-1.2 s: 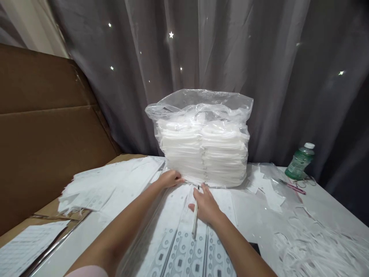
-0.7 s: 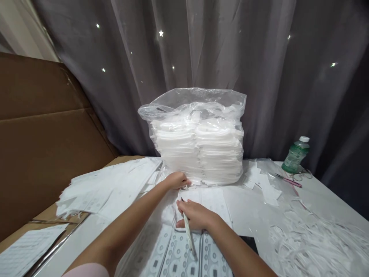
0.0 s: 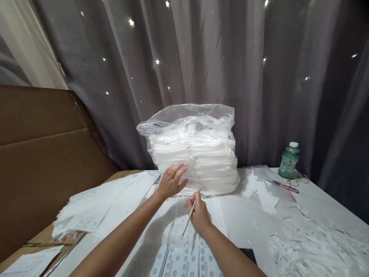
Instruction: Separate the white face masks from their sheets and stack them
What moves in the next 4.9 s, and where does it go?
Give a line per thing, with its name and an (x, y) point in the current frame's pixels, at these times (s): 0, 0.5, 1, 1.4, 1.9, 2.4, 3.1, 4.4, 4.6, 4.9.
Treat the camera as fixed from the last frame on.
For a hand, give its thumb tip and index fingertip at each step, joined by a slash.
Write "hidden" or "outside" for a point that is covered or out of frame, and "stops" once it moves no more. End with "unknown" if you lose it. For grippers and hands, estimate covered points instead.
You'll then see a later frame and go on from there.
white craft knife: (190, 215) (195, 204) (272, 241) outside outside outside outside outside outside outside
white patterned three-panel sheet: (184, 245) (188, 236) (182, 262) outside (184, 274) stops
left hand: (187, 178)/(186, 171) (195, 168)/(193, 155) outside/(185, 262) outside (186, 246)/(187, 220) outside/(237, 273) outside outside outside unknown
right hand: (187, 200)/(192, 202) (197, 191)/(200, 194) (254, 204)/(240, 189) outside outside/(224, 271) outside outside outside outside outside

